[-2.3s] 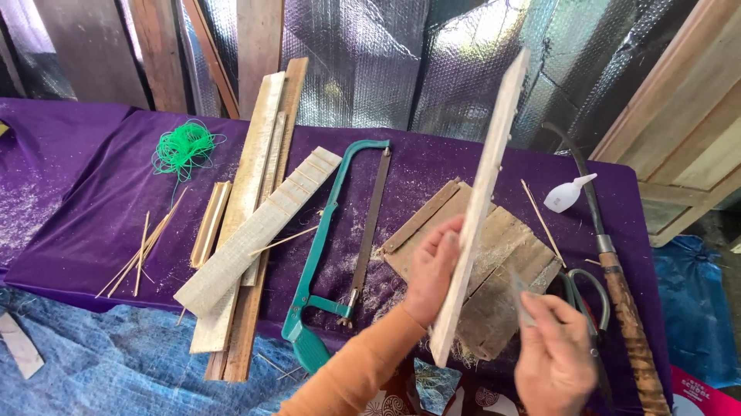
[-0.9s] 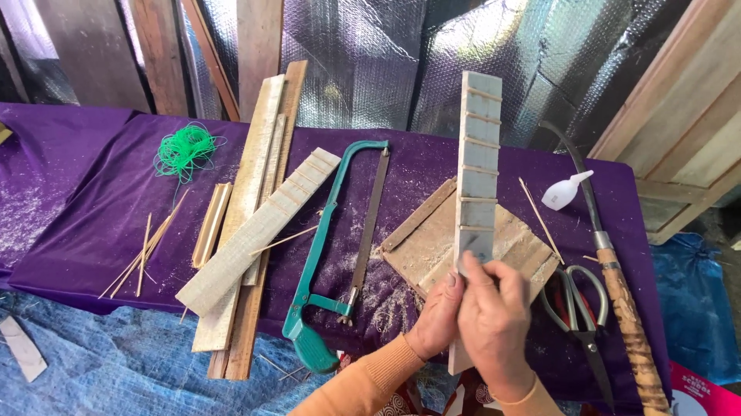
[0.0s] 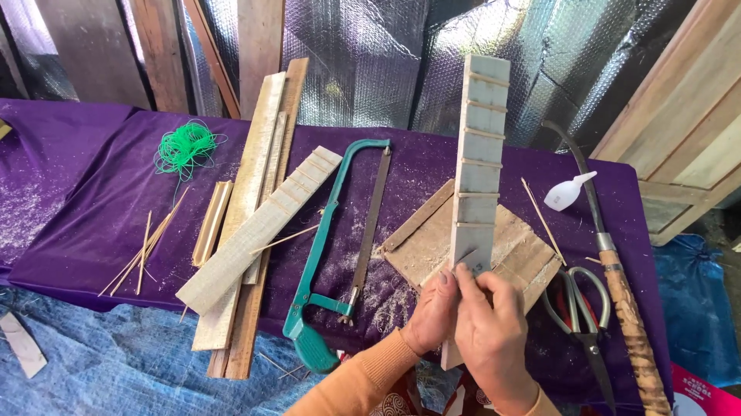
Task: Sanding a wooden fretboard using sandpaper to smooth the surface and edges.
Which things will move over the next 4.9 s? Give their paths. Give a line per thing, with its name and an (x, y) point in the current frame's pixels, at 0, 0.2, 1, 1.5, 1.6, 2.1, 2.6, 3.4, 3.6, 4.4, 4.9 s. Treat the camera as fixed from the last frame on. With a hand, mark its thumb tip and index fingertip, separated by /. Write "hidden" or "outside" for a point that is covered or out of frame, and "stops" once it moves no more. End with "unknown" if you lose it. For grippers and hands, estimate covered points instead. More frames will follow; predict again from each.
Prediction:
pale wooden fretboard: (476, 208) (488, 216) (461, 199) (463, 194) (478, 200) (470, 184) (445, 186) (444, 240) (438, 244) (433, 247) (433, 247)
piece of red sandpaper with gray backing: (469, 265) (490, 244) (468, 286) (479, 295) (492, 256) (492, 277) (514, 301) (543, 332) (554, 338) (542, 342) (534, 344)
left hand: (450, 269)/(479, 280) (453, 272)/(492, 266) (426, 244)/(471, 256) (429, 234)/(471, 245) (445, 244)/(489, 257) (432, 220)/(481, 238) (409, 217)/(441, 235) (424, 251)/(429, 245) (418, 246)/(423, 243) (342, 226)/(342, 233) (332, 240)/(308, 245)
right hand: (459, 285)/(462, 267) (484, 259)/(480, 246) (461, 306)/(457, 294) (477, 316)/(465, 302) (486, 277)/(482, 260) (474, 303)/(474, 286) (503, 343)/(504, 329) (558, 329)/(555, 310) (570, 336)/(576, 323) (557, 339)/(563, 330) (548, 337)/(552, 328)

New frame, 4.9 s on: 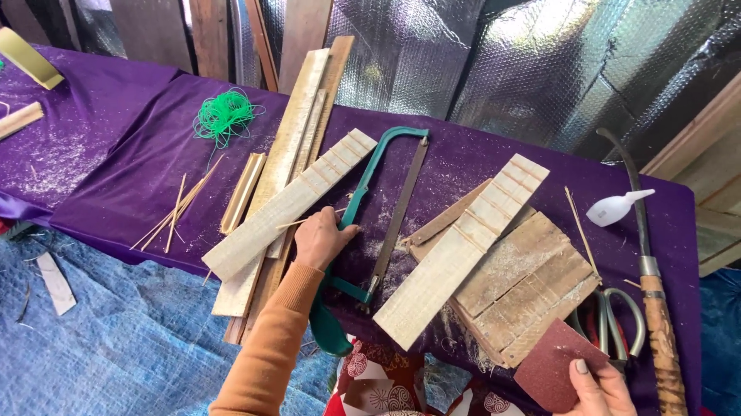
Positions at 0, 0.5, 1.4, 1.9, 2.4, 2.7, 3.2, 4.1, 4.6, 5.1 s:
pale wooden fretboard: (463, 250) (463, 250) (463, 250) (465, 250) (497, 241) (537, 229) (549, 222) (525, 210) (533, 200) (541, 208)
piece of red sandpaper with gray backing: (559, 365) (552, 367) (547, 369) (536, 369) (571, 307) (530, 273) (550, 267) (464, 338) (477, 319) (497, 315)
teal hacksaw: (358, 232) (359, 233) (372, 234) stops
left hand: (358, 227)/(333, 229) (365, 222)/(351, 228) (373, 234)/(360, 220) (415, 308)/(403, 314) (431, 318)/(435, 307) (464, 326)/(468, 314) (465, 324)/(473, 293) (439, 309)/(459, 290) (443, 311)/(464, 296) (450, 310)/(472, 292)
right hand: (576, 361)/(580, 352) (570, 364)/(573, 351) (565, 365)/(573, 351) (556, 365)/(556, 350) (578, 327)/(588, 322) (519, 288)/(516, 272) (547, 287)/(540, 274) (459, 355)/(454, 345) (474, 340)/(466, 321) (495, 334)/(485, 315)

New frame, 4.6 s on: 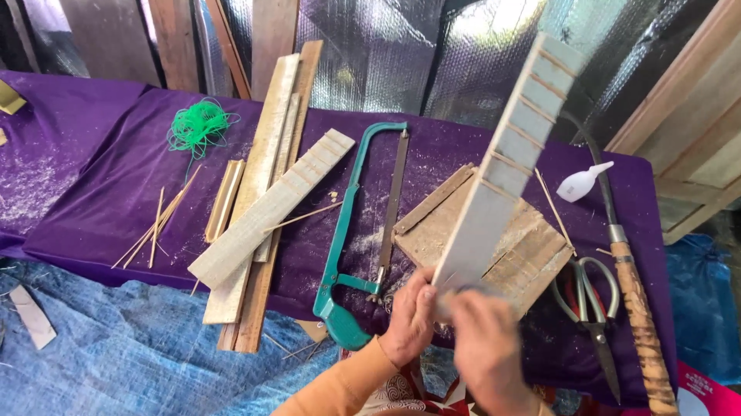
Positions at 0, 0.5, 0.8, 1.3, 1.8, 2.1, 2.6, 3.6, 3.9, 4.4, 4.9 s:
pale wooden fretboard: (502, 179) (511, 185) (501, 181) (508, 174) (511, 167) (513, 173) (517, 181) (523, 193) (513, 195) (511, 204) (513, 199)
piece of red sandpaper with gray backing: (461, 294) (478, 287) (520, 270) (495, 259) (484, 271) (475, 287) (474, 286) (491, 264) (472, 290) (477, 268) (520, 243)
left hand: (429, 289)/(448, 275) (435, 288)/(455, 270) (447, 285)/(454, 274) (437, 281)/(468, 249) (434, 273)/(465, 250) (436, 276)/(466, 252) (429, 275)/(473, 256) (434, 276)/(476, 269) (427, 270)/(483, 281) (430, 276)/(480, 270) (436, 282)/(468, 259)
right hand: (459, 313)/(451, 297) (478, 305)/(467, 289) (516, 299)/(517, 287) (486, 295)/(493, 265) (460, 300)/(476, 263) (450, 319)/(464, 285) (451, 324)/(463, 286) (467, 297)/(478, 262) (449, 320)/(459, 286) (457, 294)/(467, 263) (500, 264)/(514, 239)

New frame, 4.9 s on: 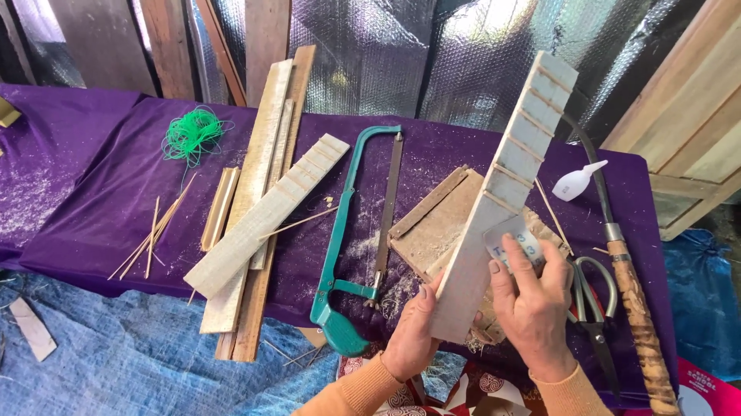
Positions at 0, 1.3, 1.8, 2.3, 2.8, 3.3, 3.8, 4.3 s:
pale wooden fretboard: (505, 199) (486, 188) (494, 192) (490, 196) (494, 188) (494, 185) (488, 181) (495, 180)
piece of red sandpaper with gray backing: (512, 243) (462, 294) (469, 290) (476, 274) (483, 253) (488, 258) (477, 275) (470, 297)
left hand: (428, 284)/(461, 260) (421, 271)/(460, 255) (426, 270)/(465, 252) (419, 267)/(458, 251) (422, 259)/(459, 243) (425, 258)/(454, 241) (424, 252)/(453, 234) (419, 252)/(460, 236)
right hand: (493, 264)/(506, 239) (446, 326)/(453, 291) (462, 326)/(466, 290) (467, 310)/(473, 275) (472, 287)/(480, 250) (476, 289)/(483, 253) (464, 306)/(470, 273) (449, 327)/(458, 292)

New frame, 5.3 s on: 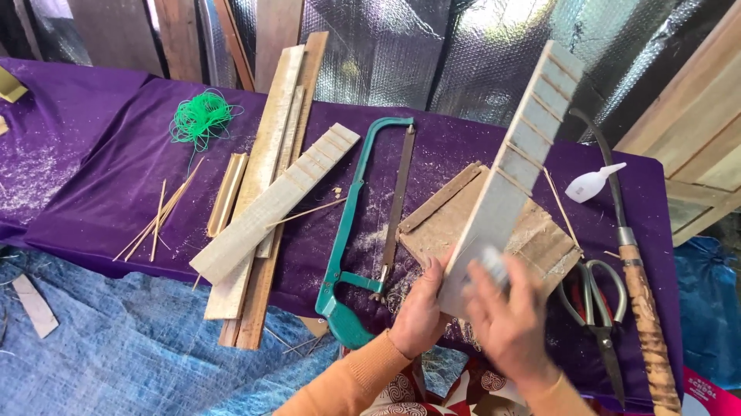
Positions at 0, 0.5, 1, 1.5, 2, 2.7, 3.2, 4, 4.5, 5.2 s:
pale wooden fretboard: (511, 183) (517, 191) (512, 197) (511, 195) (509, 198) (510, 198) (508, 199) (520, 207) (516, 206) (508, 206)
piece of red sandpaper with gray backing: (485, 265) (492, 243) (482, 249) (483, 237) (500, 231) (511, 234) (489, 256) (503, 224) (496, 236) (478, 256)
left hand: (433, 254)/(471, 238) (435, 259)/(482, 251) (436, 262)/(475, 249) (433, 262)/(474, 246) (432, 263)/(468, 243) (432, 266)/(466, 245) (433, 263)/(468, 246) (440, 271)/(473, 255) (439, 268)/(472, 251) (434, 265)/(472, 255)
right hand: (468, 291)/(473, 263) (472, 266)/(482, 237) (466, 275)/(473, 247) (468, 257)/(475, 233) (477, 254)/(489, 226) (494, 255)/(505, 233) (468, 279)/(476, 252) (484, 249)/(497, 221) (477, 257)/(488, 230) (460, 281)/(469, 255)

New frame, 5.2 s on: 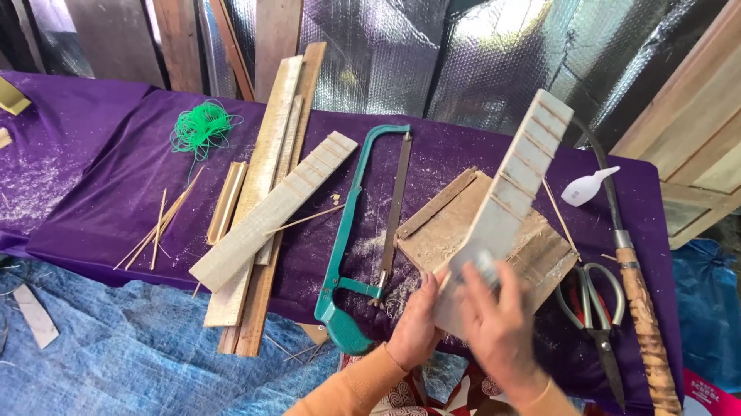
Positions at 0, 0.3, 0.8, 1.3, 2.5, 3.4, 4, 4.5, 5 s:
pale wooden fretboard: (504, 214) (501, 206) (496, 193) (488, 192) (500, 193) (529, 216) (496, 247) (497, 256) (498, 276)
piece of red sandpaper with gray backing: (475, 263) (486, 252) (483, 253) (464, 284) (471, 305) (505, 328) (502, 342) (541, 309) (527, 295)
left hand: (432, 273)/(470, 263) (428, 267)/(470, 251) (424, 258)/(468, 244) (421, 255)/(464, 243) (436, 276)/(453, 248) (458, 326)/(471, 287) (464, 293)/(480, 273) (458, 287)/(470, 271) (459, 303)/(472, 288)
right hand: (458, 289)/(466, 263) (466, 272)/(474, 248) (464, 279)/(473, 252) (454, 310)/(459, 279) (468, 334)/(478, 321) (495, 303)/(505, 284) (480, 338)/(485, 328) (528, 329)/(541, 322) (513, 304)/(521, 283)

